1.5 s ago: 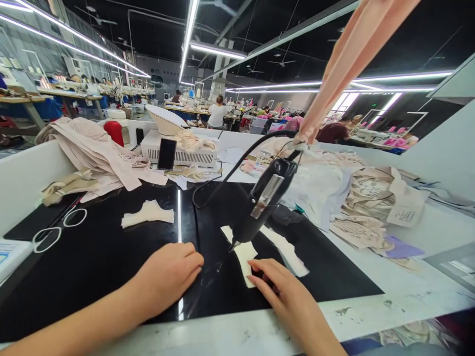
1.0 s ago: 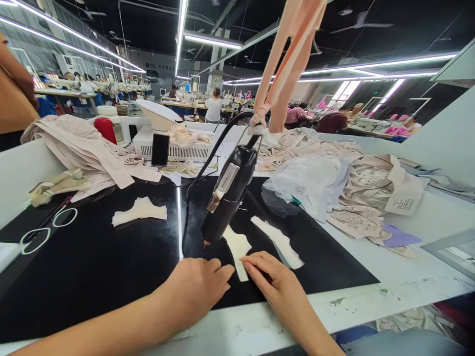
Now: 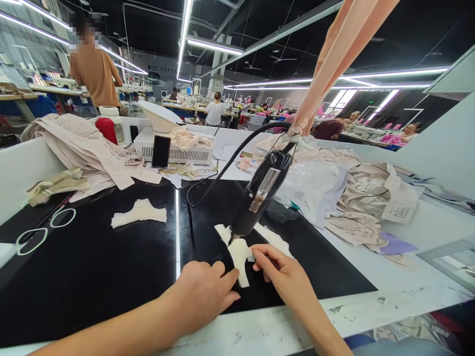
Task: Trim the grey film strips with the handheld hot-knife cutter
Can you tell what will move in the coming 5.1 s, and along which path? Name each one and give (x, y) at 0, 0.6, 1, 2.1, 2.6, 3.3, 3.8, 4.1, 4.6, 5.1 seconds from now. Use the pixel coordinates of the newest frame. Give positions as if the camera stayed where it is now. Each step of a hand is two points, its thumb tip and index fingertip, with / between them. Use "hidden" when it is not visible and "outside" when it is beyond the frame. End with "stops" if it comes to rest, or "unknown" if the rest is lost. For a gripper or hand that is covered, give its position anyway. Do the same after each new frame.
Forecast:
translucent grey film strip: (239, 251) (265, 245) (196, 291) (159, 276) (147, 281) (150, 272) stops
translucent grey film strip: (275, 240) (275, 240) (275, 240) (275, 240) (275, 240) (275, 240) (275, 240) (275, 240) (275, 240) (258, 235)
left hand: (238, 298)/(234, 274) (225, 281)/(231, 278) (202, 247)/(205, 273) (161, 257)/(153, 260) (153, 257)/(147, 261) (151, 251)/(155, 254) (148, 245)/(149, 244) (146, 246)/(147, 244) (145, 247)/(147, 245) (148, 246)/(151, 247)
right hand: (252, 249)/(248, 253) (301, 266)/(288, 261) unknown

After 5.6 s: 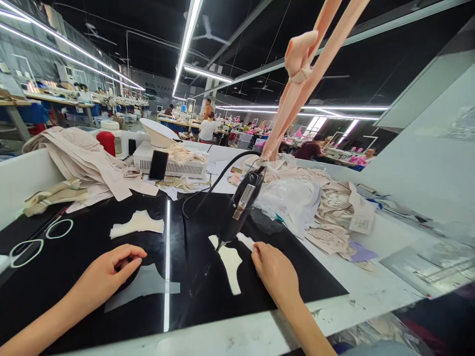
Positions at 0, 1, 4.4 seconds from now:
translucent grey film strip: (250, 244) (286, 251) (136, 250)
left hand: (142, 259)/(144, 259) (142, 260)/(142, 258) (146, 249)/(139, 260)
right hand: (249, 249)/(254, 248) (288, 236)/(286, 243) unknown

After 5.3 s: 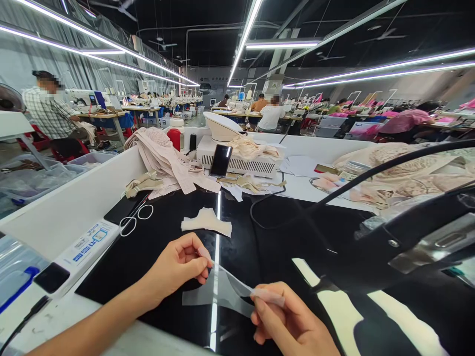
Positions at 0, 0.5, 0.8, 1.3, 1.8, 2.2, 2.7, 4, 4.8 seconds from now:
translucent grey film strip: (236, 283) (241, 305) (238, 287) (230, 298) (228, 292) (221, 286) (218, 290) (221, 278) (232, 294)
left hand: (214, 264)/(203, 260) (219, 316)/(223, 315) (230, 291)/(231, 287) (243, 290)/(225, 296) (231, 287)/(226, 288) (210, 281)/(207, 281) (210, 286)/(204, 294) (230, 308)/(227, 302) (234, 311)/(227, 294)

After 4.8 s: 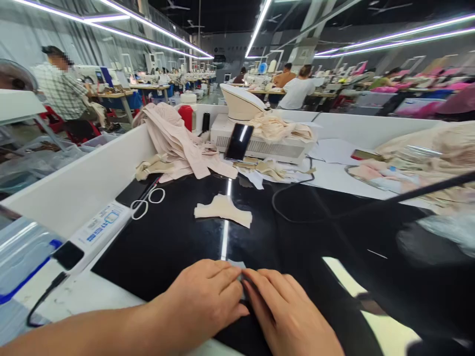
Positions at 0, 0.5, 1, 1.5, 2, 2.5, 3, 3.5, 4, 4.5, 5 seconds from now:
black handheld hot-knife cutter: (438, 297) (435, 276) (432, 256) (401, 233) (399, 234) (386, 228) (366, 218) (427, 233) outside outside outside
right hand: (259, 293)/(246, 281) (220, 267)/(204, 264) (376, 245)/(381, 204) (309, 232)/(320, 207) (312, 231)/(322, 208) (302, 227)/(312, 205) (290, 221)/(301, 201) (320, 240)/(334, 210) (410, 302)/(421, 261) (399, 302)/(418, 266) (419, 309)/(426, 269)

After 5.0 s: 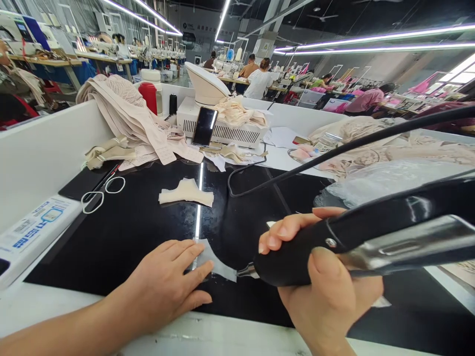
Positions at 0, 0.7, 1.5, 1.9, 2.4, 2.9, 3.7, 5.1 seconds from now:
black handheld hot-knife cutter: (371, 239) (357, 229) (242, 195) (240, 201) (235, 202) (226, 200) (231, 209) (274, 193)
translucent grey film strip: (206, 256) (205, 258) (184, 262) (182, 264) (182, 264) (182, 264) (182, 264) (198, 262)
translucent grey film strip: (206, 255) (205, 257) (184, 261) (182, 263) (182, 263) (182, 263) (182, 263) (198, 262)
right hand: (309, 240)/(317, 212) (300, 231)/(303, 200) (196, 210)/(217, 186) (193, 219)/(212, 192) (191, 220)/(212, 192) (180, 219)/(200, 191) (188, 230)/(215, 185) (215, 207)/(234, 187)

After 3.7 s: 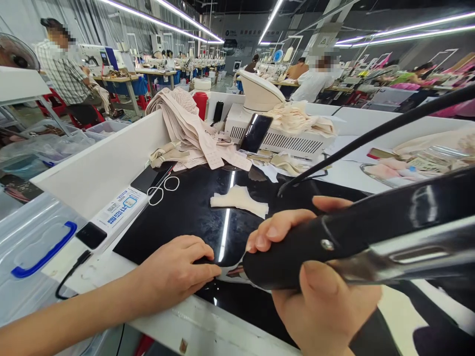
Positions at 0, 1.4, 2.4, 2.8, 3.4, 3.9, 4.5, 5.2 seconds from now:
black handheld hot-knife cutter: (367, 237) (415, 227) (389, 246) outside (453, 240) (434, 245) (421, 271) (425, 262)
translucent grey film strip: (234, 274) (251, 278) (238, 280) (242, 268) (238, 268) stops
translucent grey film strip: (234, 273) (251, 277) (238, 279) (242, 267) (238, 267) stops
left hand: (210, 272)/(222, 274) (229, 307)/(252, 262) (230, 308)/(256, 267) (221, 260)/(218, 260) (244, 312)/(255, 264) (241, 307)/(255, 264) stops
right hand: (306, 249)/(320, 203) (315, 227)/(331, 208) (311, 252)/(319, 220) (383, 235)/(395, 209) (343, 239)/(363, 213) (338, 242)/(355, 218) (360, 262)/(365, 226) (330, 251)/(348, 226)

